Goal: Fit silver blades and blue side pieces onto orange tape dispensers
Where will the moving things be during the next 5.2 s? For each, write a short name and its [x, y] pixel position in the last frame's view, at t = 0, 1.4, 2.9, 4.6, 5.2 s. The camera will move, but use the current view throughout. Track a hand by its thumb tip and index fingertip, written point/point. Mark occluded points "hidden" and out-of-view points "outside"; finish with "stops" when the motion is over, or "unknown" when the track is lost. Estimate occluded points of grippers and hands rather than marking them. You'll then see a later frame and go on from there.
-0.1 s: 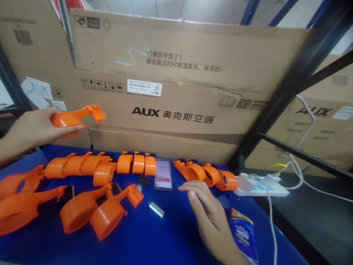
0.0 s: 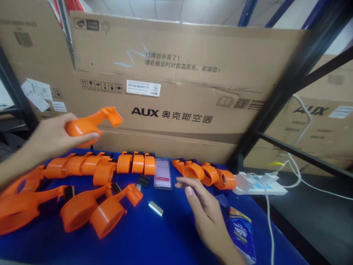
orange tape dispenser: [89, 125] [153, 216] [159, 222] [156, 232] [165, 234]
silver blade: [156, 209] hidden [183, 179] [166, 180] [166, 179]
black plastic clip: [144, 180] hidden hidden hidden [170, 187]
left hand: [95, 133]/[76, 131] [152, 177]/[156, 191] [158, 182]/[167, 203] [155, 191]/[164, 197] [163, 189]/[165, 184]
right hand: [187, 186]/[178, 178] [168, 203]/[169, 207] [189, 181]/[184, 178] [145, 175]/[146, 172] [177, 191]/[172, 185]

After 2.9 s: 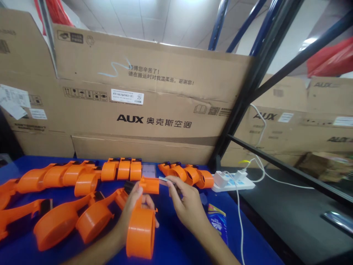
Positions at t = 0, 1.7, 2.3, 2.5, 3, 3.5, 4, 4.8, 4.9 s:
orange tape dispenser: [142, 225] [138, 234] [147, 235] [148, 236] [152, 244] [152, 239] [152, 240] [151, 237] [151, 237]
silver blade: [164, 180] [149, 183] [149, 182] [150, 184] [153, 192] [152, 190] [152, 189] [149, 187] [149, 187]
black plastic clip: hidden hidden [151, 189] [151, 190] [153, 197] [153, 194] [152, 194] [150, 192] [149, 192]
small blue side piece: [204, 199] [204, 199] hidden hidden hidden hidden hidden [164, 191] [163, 192]
left hand: [141, 185]/[151, 205] [137, 194]/[146, 200] [145, 192]/[148, 187] [150, 194]/[151, 188] [160, 202]/[157, 201] [159, 201]/[155, 200] [158, 199]/[154, 198] [155, 195]/[152, 194] [155, 195]/[152, 194]
right hand: [169, 182]/[165, 180] [130, 180]/[132, 177] [158, 192]/[154, 187] [157, 196]/[152, 189] [195, 194]/[198, 192] [189, 192]/[192, 192] [177, 195]/[176, 195] [164, 193]/[160, 187] [163, 194]/[161, 186]

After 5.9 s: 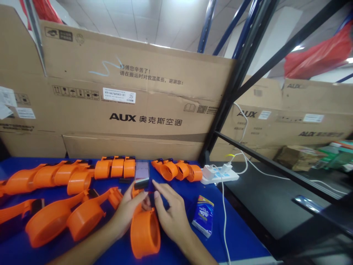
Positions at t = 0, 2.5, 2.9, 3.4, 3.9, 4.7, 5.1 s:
orange tape dispenser: [145, 227] [133, 232] [142, 227] [149, 215] [137, 182] [147, 205] [139, 220]
black plastic clip: [141, 185] hidden hidden hidden hidden hidden [157, 192]
small blue side piece: [151, 193] [136, 185] [140, 186] [138, 184] [140, 180] [143, 174] hidden
large blue plastic plate: hidden [154, 214] [151, 203] [153, 194] [151, 196] [157, 192] [161, 198]
left hand: [147, 189]/[146, 184] [138, 179]/[151, 178] [140, 184]/[149, 179] [136, 181]/[141, 176] [133, 184]/[137, 169] [150, 204]/[142, 171] [144, 223]/[147, 185]
right hand: [156, 191]/[151, 178] [160, 205]/[147, 185] [156, 196]/[151, 188] [153, 197]/[150, 187] [152, 205]/[153, 177] [156, 195]/[156, 176] [168, 208]/[163, 198]

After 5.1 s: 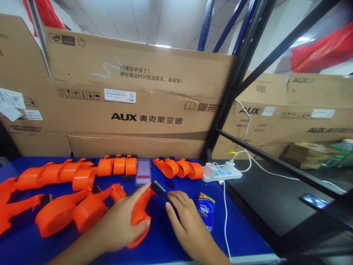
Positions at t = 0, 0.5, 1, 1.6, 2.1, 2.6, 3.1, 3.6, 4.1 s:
orange tape dispenser: [141, 215] [122, 223] stops
orange tape dispenser: [92, 211] [92, 214] [93, 218] [93, 193] [117, 173] [124, 178] [130, 183] [129, 190] [132, 191]
silver blade: hidden hidden hidden [119, 192] [133, 180] [148, 166] [145, 165] [147, 167] [151, 156]
black plastic clip: [157, 189] [148, 203] hidden hidden hidden hidden hidden hidden hidden
large blue plastic plate: [159, 192] [164, 199] [164, 199] [164, 199] hidden hidden hidden hidden hidden
left hand: [145, 217]/[148, 182] [129, 197]/[134, 182] [112, 192]/[108, 195] [102, 171]/[102, 164] [110, 158]/[120, 155] unknown
right hand: [168, 204]/[163, 195] [166, 208]/[162, 199] [139, 184]/[138, 181] [124, 191]/[116, 188] unknown

